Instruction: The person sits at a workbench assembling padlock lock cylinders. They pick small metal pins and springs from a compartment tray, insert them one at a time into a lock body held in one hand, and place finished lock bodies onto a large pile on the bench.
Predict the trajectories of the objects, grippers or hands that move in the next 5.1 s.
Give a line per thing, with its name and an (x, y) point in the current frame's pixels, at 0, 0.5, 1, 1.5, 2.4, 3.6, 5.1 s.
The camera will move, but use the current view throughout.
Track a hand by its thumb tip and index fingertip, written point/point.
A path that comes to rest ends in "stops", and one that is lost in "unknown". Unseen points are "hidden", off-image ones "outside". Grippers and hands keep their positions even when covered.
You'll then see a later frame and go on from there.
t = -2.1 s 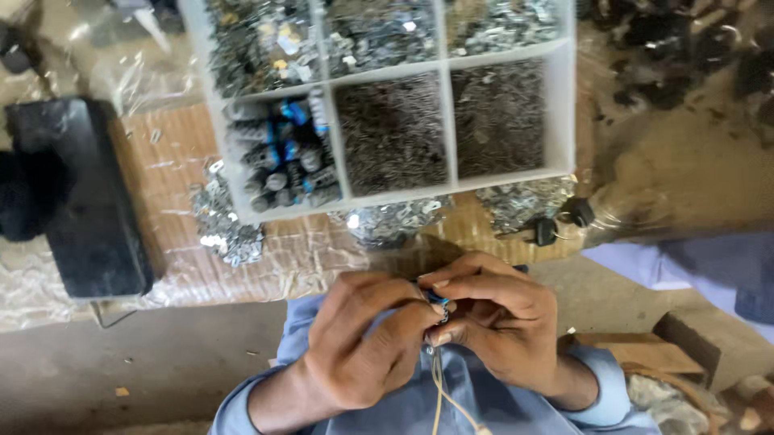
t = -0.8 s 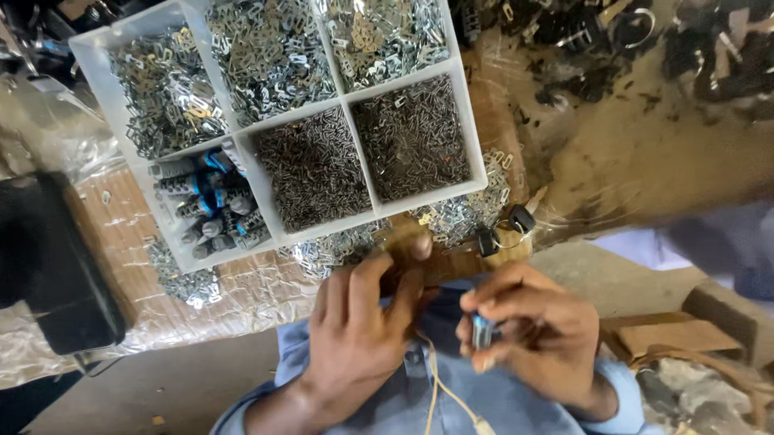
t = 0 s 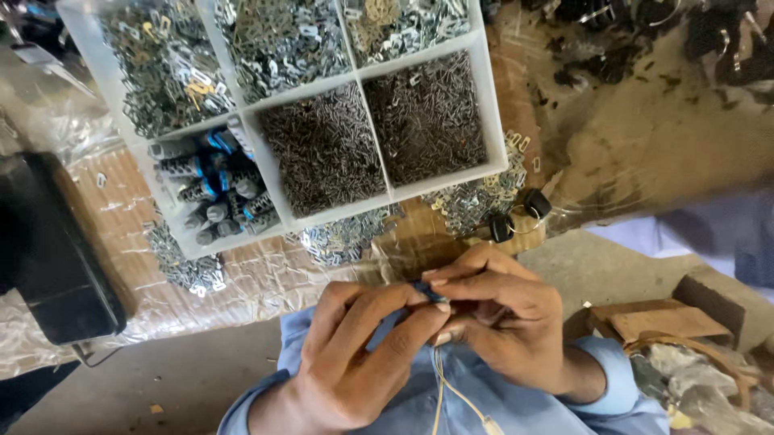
grey lock cylinder with blue cap: (440, 307) (460, 318) (432, 305) (414, 343) (430, 312) (490, 315) (468, 317)
left hand: (412, 329)/(417, 315) (417, 271)/(399, 225) (387, 325)/(386, 314) (393, 343)/(380, 318) (310, 315)/(294, 294) (425, 269)/(412, 231) (428, 311)/(412, 282)
right hand: (446, 320)/(438, 289) (461, 341)/(461, 301) (432, 332)/(431, 281) (421, 355)/(402, 316) (434, 330)/(421, 289) (482, 335)/(486, 291) (471, 340)/(471, 297)

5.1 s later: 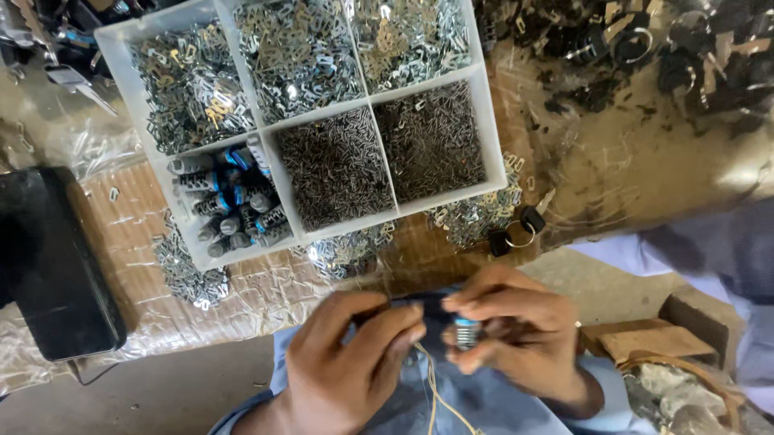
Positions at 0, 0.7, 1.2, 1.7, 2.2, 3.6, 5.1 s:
grey lock cylinder with blue cap: (466, 332) (434, 318) (599, 267) (392, 326) hidden hidden hidden
pair of black-headed keys on a ring: (518, 232) (518, 232) (530, 222) (297, 387) (305, 420) hidden hidden
grey lock cylinder with blue cap: hidden hidden hidden hidden hidden (392, 151) (379, 139)
left hand: (427, 327)/(412, 298) (435, 341)/(423, 330) (466, 274)/(484, 230) (361, 356)/(331, 352) (346, 417)/(347, 408) (357, 184)/(346, 171) (359, 176)/(356, 159)
right hand: (469, 356)/(468, 313) (437, 340)/(434, 297) (602, 288)/(601, 261) (412, 323)/(396, 311) (399, 357)/(401, 330) (402, 159)/(390, 118) (383, 170)/(368, 116)

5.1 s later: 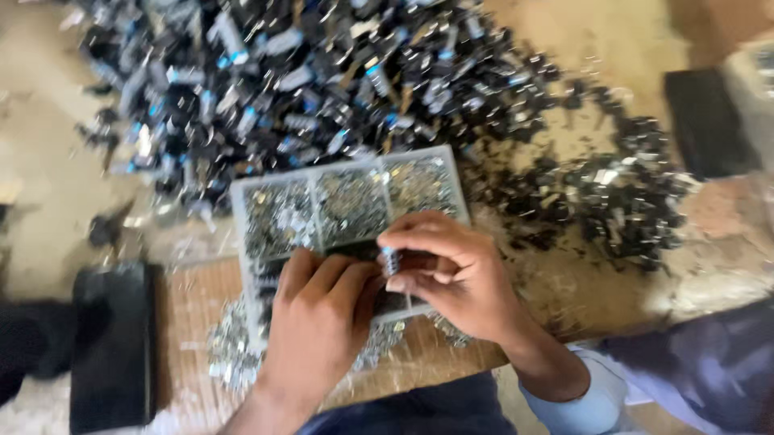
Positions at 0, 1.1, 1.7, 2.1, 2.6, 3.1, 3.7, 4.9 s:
grey lock cylinder with blue cap: (391, 260) (399, 283) (397, 292) (400, 275) (404, 272) (399, 287) stops
left hand: (371, 288)/(370, 273) (383, 291)/(367, 283) (377, 300)/(361, 299) (372, 288)/(369, 277) (379, 286)/(373, 275) (383, 294)/(377, 282) stops
right hand: (391, 284)/(384, 243) (409, 295)/(406, 263) (399, 312)/(405, 285) (403, 290)/(406, 257) (406, 288)/(410, 251) (405, 294)/(408, 270) (406, 289)/(405, 260) (411, 292)/(407, 260)

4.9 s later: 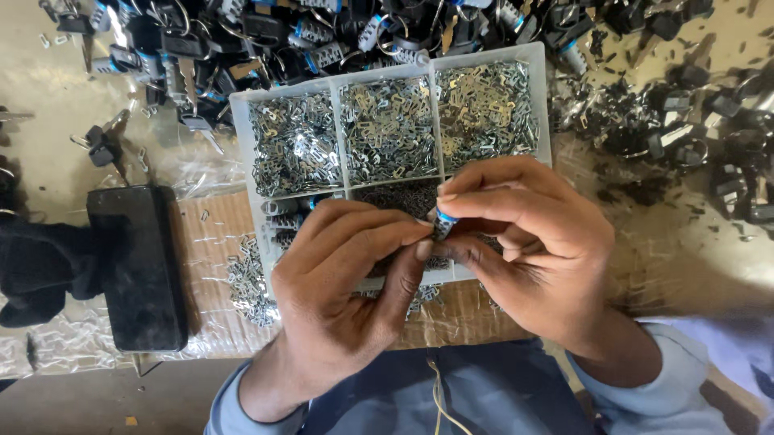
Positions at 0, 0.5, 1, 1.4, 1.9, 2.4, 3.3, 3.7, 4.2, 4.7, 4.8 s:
grey lock cylinder with blue cap: (444, 225) (438, 234) (447, 219) (443, 235) (399, 275) (550, 345) (699, 335) (590, 271) (539, 378) (405, 402) (408, 402)
pair of black-headed keys on a ring: hidden hidden hidden hidden hidden hidden (615, 314) (554, 304) stops
left hand: (421, 245)/(414, 227) (418, 246)/(406, 225) (407, 241)/(390, 233) (411, 252)/(390, 253) (375, 250)/(363, 238) (570, 196)/(572, 187) (527, 326)/(553, 308) (457, 327)/(472, 298) (384, 360)/(401, 351) (333, 338)/(310, 306) (341, 336)/(313, 302)
right hand: (454, 237)/(454, 200) (444, 238)/(444, 211) (450, 232)/(459, 198) (441, 260)/(457, 220) (404, 280)/(412, 255) (535, 362)/(564, 338) (650, 343)/(709, 317) (578, 294)/(612, 262) (530, 396)/(553, 358) (411, 427)/(403, 385) (410, 427)/(403, 389)

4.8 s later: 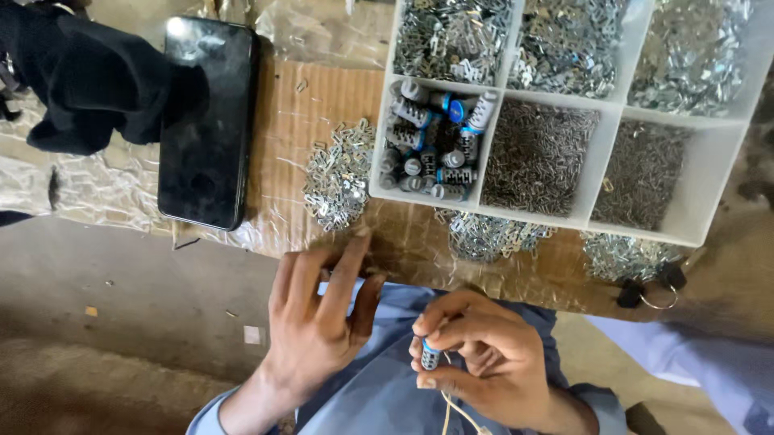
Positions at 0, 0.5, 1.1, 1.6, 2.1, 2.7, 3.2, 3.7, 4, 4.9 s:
grey lock cylinder with blue cap: (431, 354) (449, 353) (476, 346) (483, 356) (488, 355) (508, 348) (479, 338) (432, 363) (442, 333) (467, 345)
left hand: (373, 273)/(358, 229) (360, 294)/(366, 280) (472, 340)/(484, 327) (428, 320)/(442, 296) (445, 297)/(456, 274) (448, 302)/(462, 274) (443, 343)/(446, 334) (420, 358)/(430, 328) (372, 279)/(361, 238) (378, 276)/(362, 232)
right hand: (424, 378)/(431, 339) (442, 379)/(456, 338) (461, 370)/(479, 328) (472, 385)/(488, 339) (473, 378)/(495, 334) (491, 370)/(518, 331) (466, 367)/(492, 323) (434, 379)/(435, 339) (437, 361)/(443, 314) (457, 371)/(468, 326)

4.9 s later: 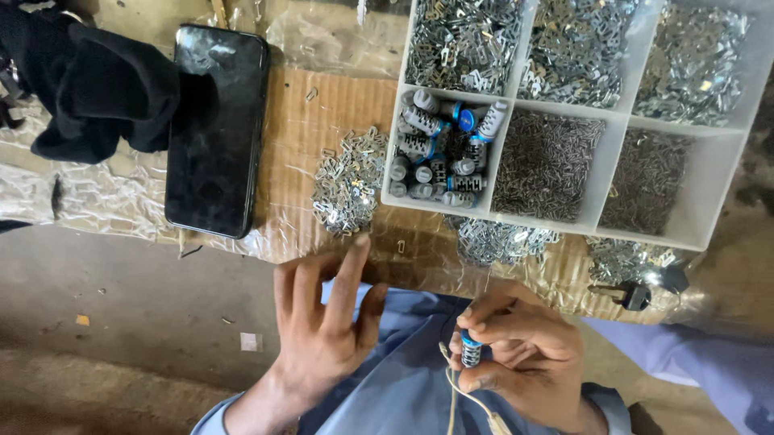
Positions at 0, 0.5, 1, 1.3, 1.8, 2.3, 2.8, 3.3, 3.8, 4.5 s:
grey lock cylinder with blue cap: (472, 349) (465, 352) (469, 332) (474, 337) (437, 358) (470, 349) (497, 350) (475, 346) (464, 380) (547, 365)
left hand: (381, 282)/(365, 238) (377, 292)/(375, 259) (408, 324)/(404, 318) (473, 338)/(468, 326) (416, 349)/(401, 302) (375, 326)/(387, 322) (481, 346)/(491, 338) (470, 360)/(485, 350) (468, 374)/(482, 342) (476, 310)/(502, 288)
right hand: (462, 375)/(472, 330) (459, 376)/(468, 332) (460, 361)/(479, 309) (465, 362)/(481, 316) (446, 386)/(435, 332) (466, 379)/(480, 330) (481, 377)/(503, 334) (465, 381)/(484, 329) (463, 400)/(476, 359) (536, 397)/(559, 353)

